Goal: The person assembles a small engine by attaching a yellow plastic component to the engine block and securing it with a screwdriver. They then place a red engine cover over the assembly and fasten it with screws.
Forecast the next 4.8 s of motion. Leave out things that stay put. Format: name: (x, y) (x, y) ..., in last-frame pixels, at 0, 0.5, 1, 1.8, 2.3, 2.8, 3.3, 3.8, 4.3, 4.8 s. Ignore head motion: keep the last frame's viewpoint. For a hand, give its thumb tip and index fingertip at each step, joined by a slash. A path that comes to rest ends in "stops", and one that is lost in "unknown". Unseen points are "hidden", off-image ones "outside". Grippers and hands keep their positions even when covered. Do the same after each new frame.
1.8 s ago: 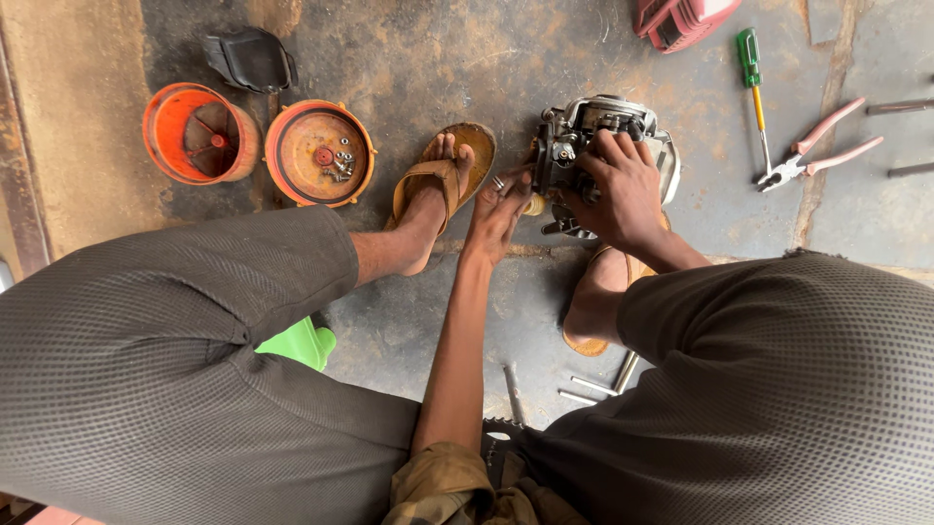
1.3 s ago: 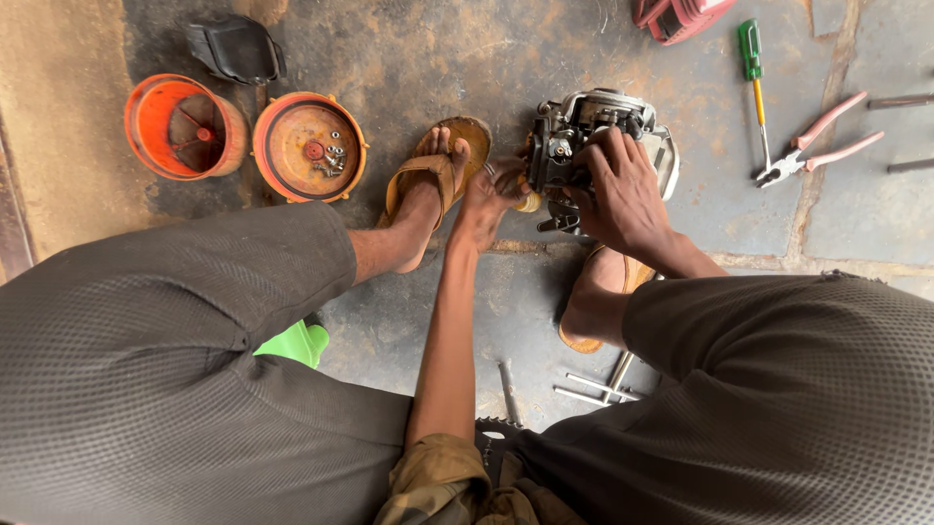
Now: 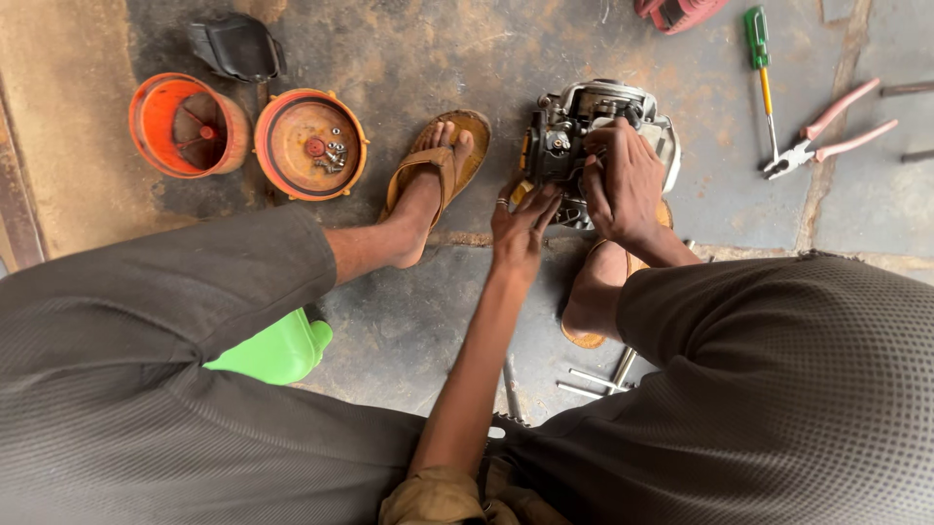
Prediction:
small metal engine block: (598, 152) (594, 151) (601, 154) (596, 153) (597, 153) (591, 152) (596, 155) (588, 157) (586, 169) (602, 188)
left hand: (551, 199)/(526, 170) (554, 185)/(520, 184) (550, 183)/(531, 186) (547, 186)/(548, 176) (549, 184)/(542, 178) (542, 188)/(539, 179) (544, 186)/(540, 178) (540, 194)/(534, 183) (540, 191)/(541, 184) (531, 188)/(525, 190)
right hand: (590, 163)/(594, 144) (581, 164)/(589, 153) (576, 179)/(588, 163) (568, 177)/(579, 161) (569, 176)/(581, 162) (565, 179)/(575, 164) (564, 182)/(574, 165) (564, 181)/(572, 167) (567, 192)/(573, 166) (717, 12)/(719, 9)

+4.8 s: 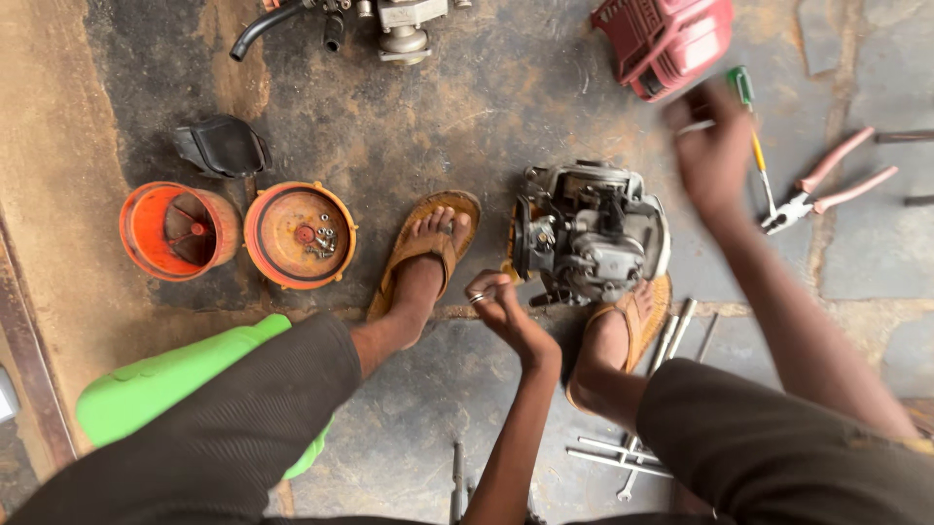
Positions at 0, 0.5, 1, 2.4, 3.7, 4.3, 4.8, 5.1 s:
red plastic engine cover: (664, 38) (675, 34) (735, 58) (620, 205) (609, 213) stops
left hand: (509, 277)/(505, 276) (486, 265)/(495, 273) (472, 270)/(488, 278) (612, 227)/(584, 197) (582, 253)/(567, 209) (581, 275)/(578, 196) (560, 285)/(604, 197) (546, 257)/(603, 208)
right hand: (675, 105)/(677, 101) (683, 76)/(672, 81) (774, 108)/(772, 111) (696, 257)/(686, 256) (663, 286)/(656, 282) (668, 282)/(673, 270) (641, 305)/(665, 226) (651, 296)/(658, 222)

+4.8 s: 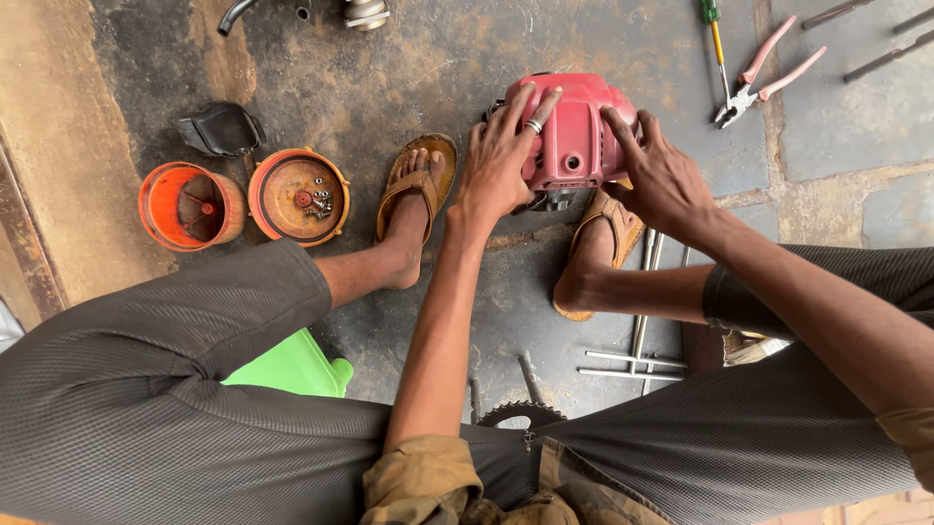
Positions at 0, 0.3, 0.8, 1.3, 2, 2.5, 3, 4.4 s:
red plastic engine cover: (572, 130) (571, 130) (571, 128) (568, 127) (566, 126) (560, 127) (570, 140) (549, 122)
left hand: (533, 196)/(550, 90) (518, 174)/(552, 102) (515, 160)/(549, 113) (513, 163)/(549, 122) (488, 161)/(550, 116) (506, 170)/(549, 122) (558, 213)/(535, 116) (329, 207)/(326, 193)
right hand: (608, 195)/(613, 109) (619, 188)/(609, 109) (610, 186)/(611, 109) (597, 195)/(611, 102) (592, 192)/(606, 90) (547, 171)/(559, 86) (579, 34)/(592, 19) (527, 87)/(539, 90)

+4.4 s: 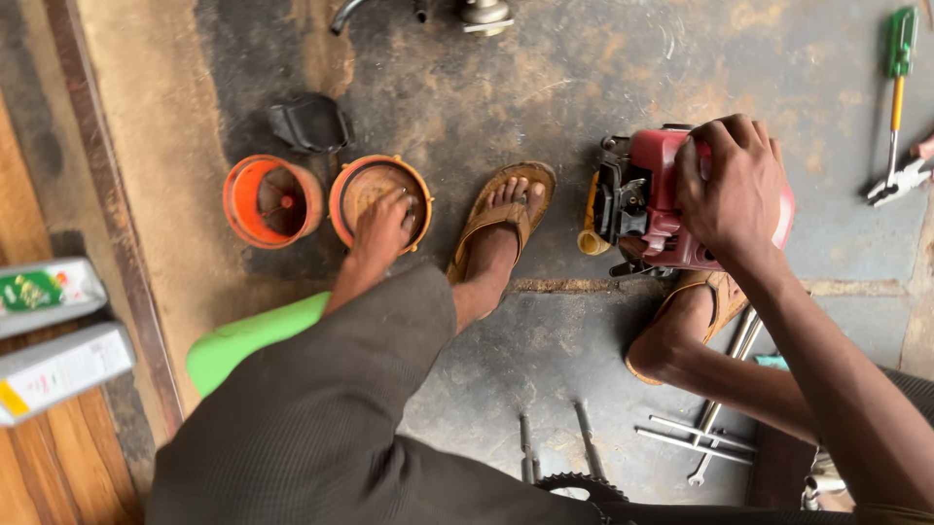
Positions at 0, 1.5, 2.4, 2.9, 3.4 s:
small metal screw: hidden hidden (771, 233) (719, 247) (717, 248)
left hand: (411, 218)/(411, 202) (408, 101)/(412, 85) (769, 236)/(768, 229) (706, 243)/(686, 237) (702, 269)/(665, 248)
right hand: (689, 146)/(697, 148) (730, 132)/(720, 133) (786, 249)/(782, 224) (734, 257)/(727, 240) (727, 262)/(720, 244)

